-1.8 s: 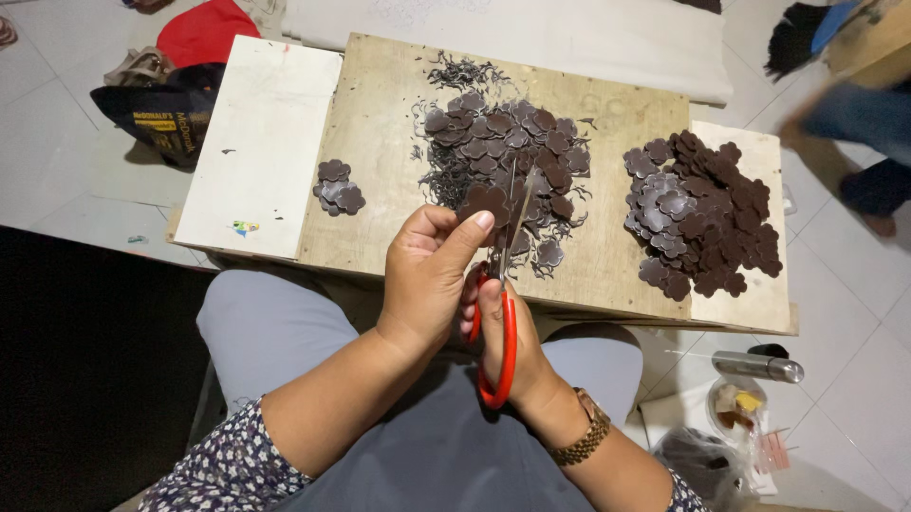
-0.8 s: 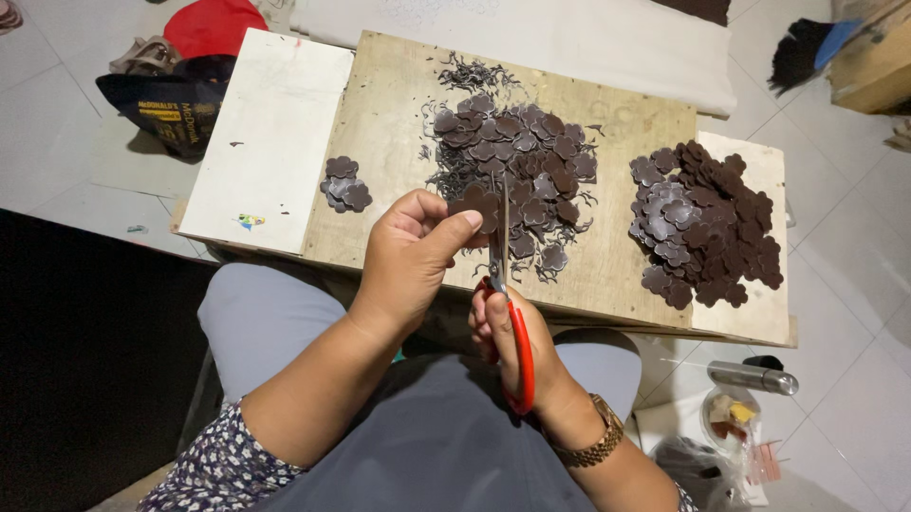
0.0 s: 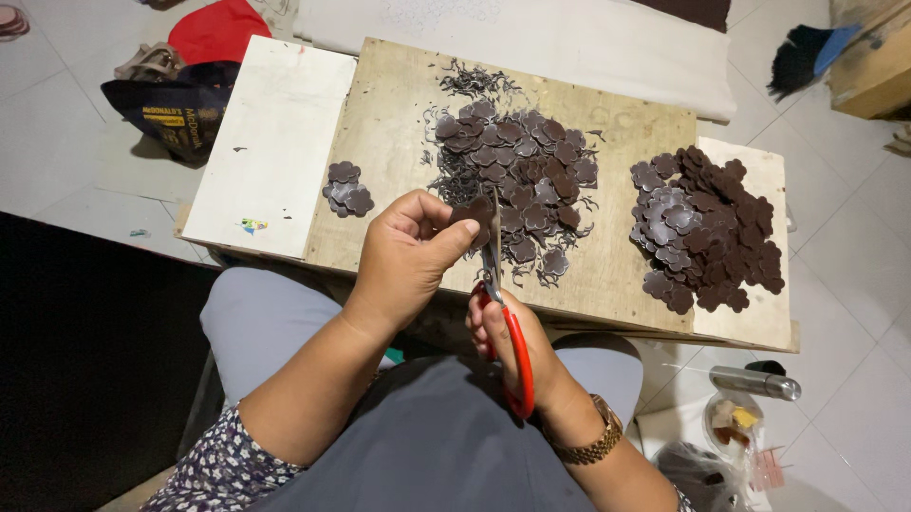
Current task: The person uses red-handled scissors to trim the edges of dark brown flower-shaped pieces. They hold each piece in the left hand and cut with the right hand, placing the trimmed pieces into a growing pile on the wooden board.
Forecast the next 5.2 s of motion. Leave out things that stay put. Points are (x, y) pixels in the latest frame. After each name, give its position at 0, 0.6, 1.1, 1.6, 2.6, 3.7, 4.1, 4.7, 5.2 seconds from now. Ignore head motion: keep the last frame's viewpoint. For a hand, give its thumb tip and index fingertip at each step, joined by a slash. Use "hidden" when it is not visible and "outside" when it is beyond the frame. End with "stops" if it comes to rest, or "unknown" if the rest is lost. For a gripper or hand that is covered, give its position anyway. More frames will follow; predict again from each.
dark brown flower-shaped piece: (473, 220) (469, 222) (468, 231) (466, 232) (470, 237) (476, 249) (480, 253) (493, 254) (483, 250)
left hand: (469, 226)/(454, 225) (465, 225)/(450, 226) (464, 234)/(451, 235) (463, 233)/(453, 233) (471, 241)/(460, 235) (472, 251)/(468, 245) (476, 253)/(475, 252) (488, 254)/(480, 263) (479, 249)/(473, 251)
right hand: (492, 303)/(473, 322) (493, 306)/(476, 326) (489, 316)/(474, 331) (486, 313)/(477, 334) (487, 317)/(461, 327) (492, 333)/(462, 325) (497, 321)/(461, 316) (508, 307)/(476, 322) (501, 307)/(483, 327)

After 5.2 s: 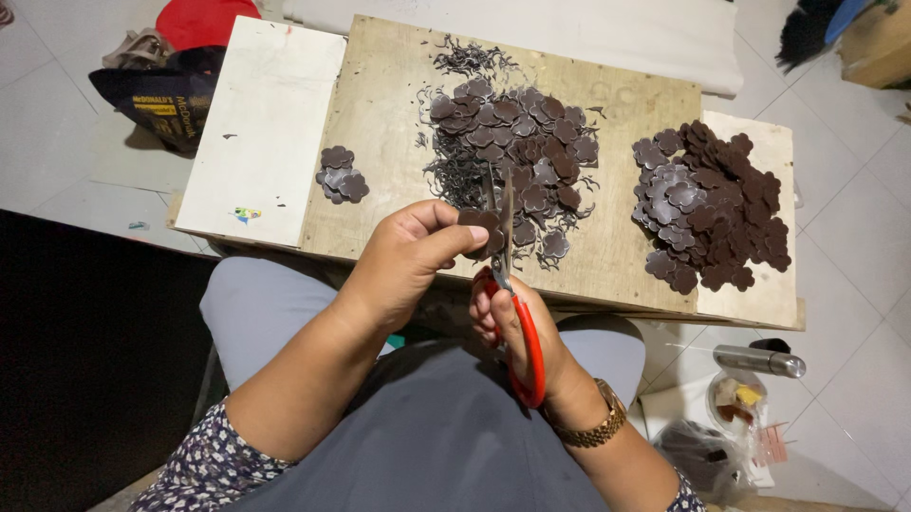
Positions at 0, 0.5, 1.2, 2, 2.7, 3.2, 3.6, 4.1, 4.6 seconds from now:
red-handled scissors: (501, 279) (500, 280) (491, 278) (487, 284) (487, 284) (486, 283) (487, 283) (481, 292) (480, 292)
dark brown flower-shaped piece: (480, 233) (471, 227) (456, 220) (447, 212) (451, 214) (451, 212) (450, 211) (450, 222) (450, 226)
left hand: (476, 233)/(470, 235) (465, 224)/(459, 227) (454, 216)/(452, 225) (451, 212)/(447, 211) (455, 214)/(454, 205) (460, 220)/(452, 197) (459, 219)/(447, 196) (456, 233)/(440, 204) (455, 236)/(436, 206)
right hand: (500, 291)/(482, 312) (498, 293)/(485, 315) (488, 295)/(484, 321) (481, 298)/(476, 322) (486, 297)/(481, 321) (483, 298)/(476, 321) (486, 297)/(477, 319) (482, 319)/(463, 324) (482, 317)/(465, 324)

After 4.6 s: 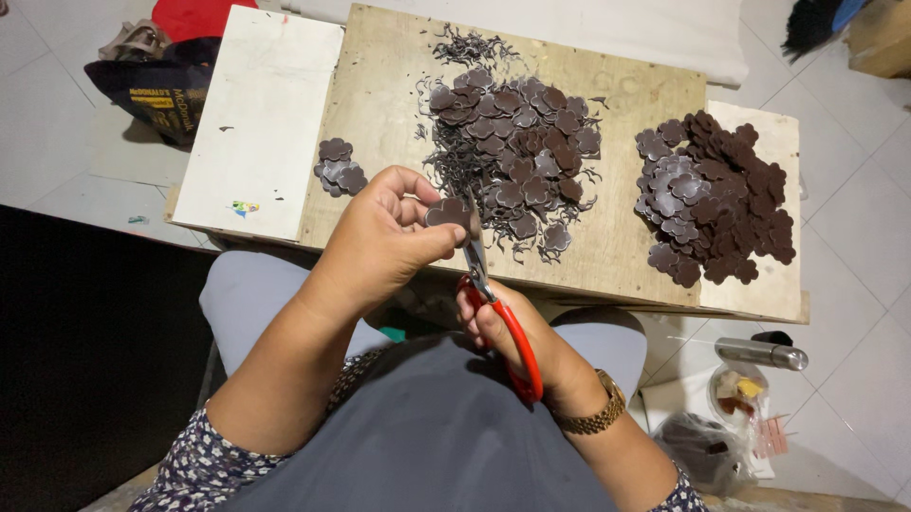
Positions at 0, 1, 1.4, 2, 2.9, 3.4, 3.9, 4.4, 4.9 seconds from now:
red-handled scissors: (481, 286) (482, 285) (485, 283) (488, 283) (499, 272) (495, 273) (489, 274) (488, 281) (487, 284)
dark brown flower-shaped piece: (450, 219) (456, 221) (459, 226) (462, 231) (481, 235) (468, 233) (463, 233) (462, 238) (462, 240)
left hand: (455, 229)/(436, 199) (458, 228)/(442, 203) (464, 230)/(452, 218) (467, 235)/(464, 230) (478, 232)/(472, 238) (468, 229)/(458, 234) (459, 226)/(458, 234) (462, 237)/(462, 241) (463, 240)/(462, 244)
right hand: (483, 311)/(466, 318) (485, 309)/(458, 315) (486, 304)/(460, 311) (487, 304)/(451, 288) (499, 283)/(480, 306) (493, 286)/(488, 313) (493, 286)/(480, 314) (502, 300)/(464, 323) (496, 301)/(462, 319)

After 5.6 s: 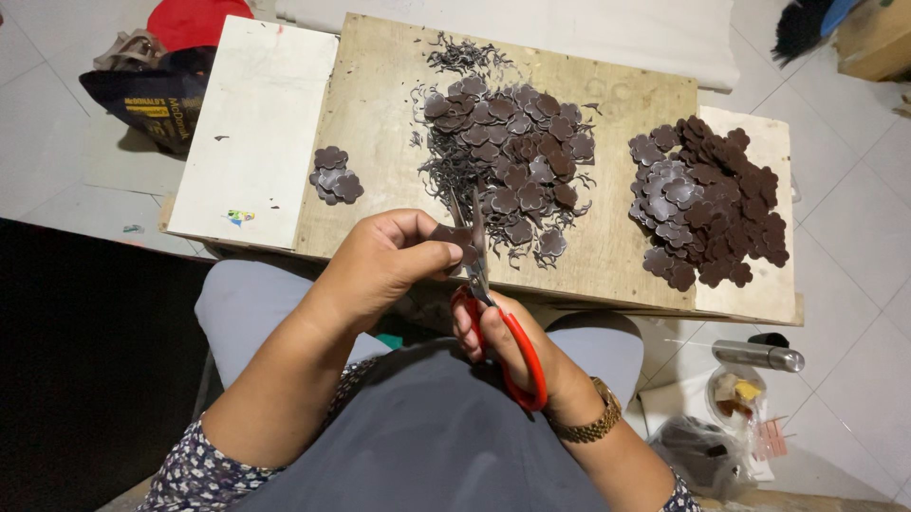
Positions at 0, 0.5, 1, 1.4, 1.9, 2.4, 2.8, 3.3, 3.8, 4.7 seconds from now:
dark brown flower-shaped piece: (453, 246) (454, 239) (454, 238) (447, 236) (435, 229) (442, 229) (446, 229) (445, 226) (447, 226) (444, 232)
left hand: (451, 248)/(452, 251) (457, 240)/(460, 244) (458, 237)/(457, 245) (451, 237)/(451, 244) (441, 228)/(446, 235) (448, 232)/(448, 240) (455, 231)/(451, 241) (453, 229)/(455, 235) (452, 234)/(451, 218) (453, 243)/(438, 213)

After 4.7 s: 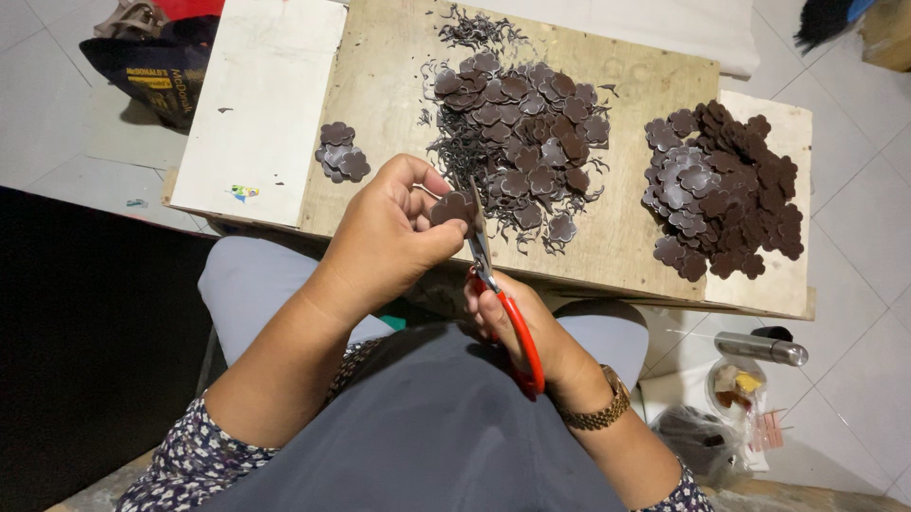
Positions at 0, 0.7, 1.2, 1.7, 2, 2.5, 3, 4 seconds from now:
dark brown flower-shaped piece: (453, 213) (451, 213) (455, 217) (472, 232) (473, 231) (481, 228) (471, 228) (457, 223)
left hand: (462, 225)/(447, 194) (456, 223)/(444, 193) (461, 230)/(449, 200) (472, 237)/(468, 237) (476, 228)/(472, 230) (482, 226)/(476, 231) (473, 225)/(470, 228) (464, 213)/(462, 222)
right hand: (483, 297)/(471, 310) (485, 293)/(478, 317) (487, 294)/(474, 314) (498, 300)/(460, 309) (501, 302)/(457, 300) (504, 279)/(473, 299) (495, 282)/(483, 308) (489, 286)/(474, 311)

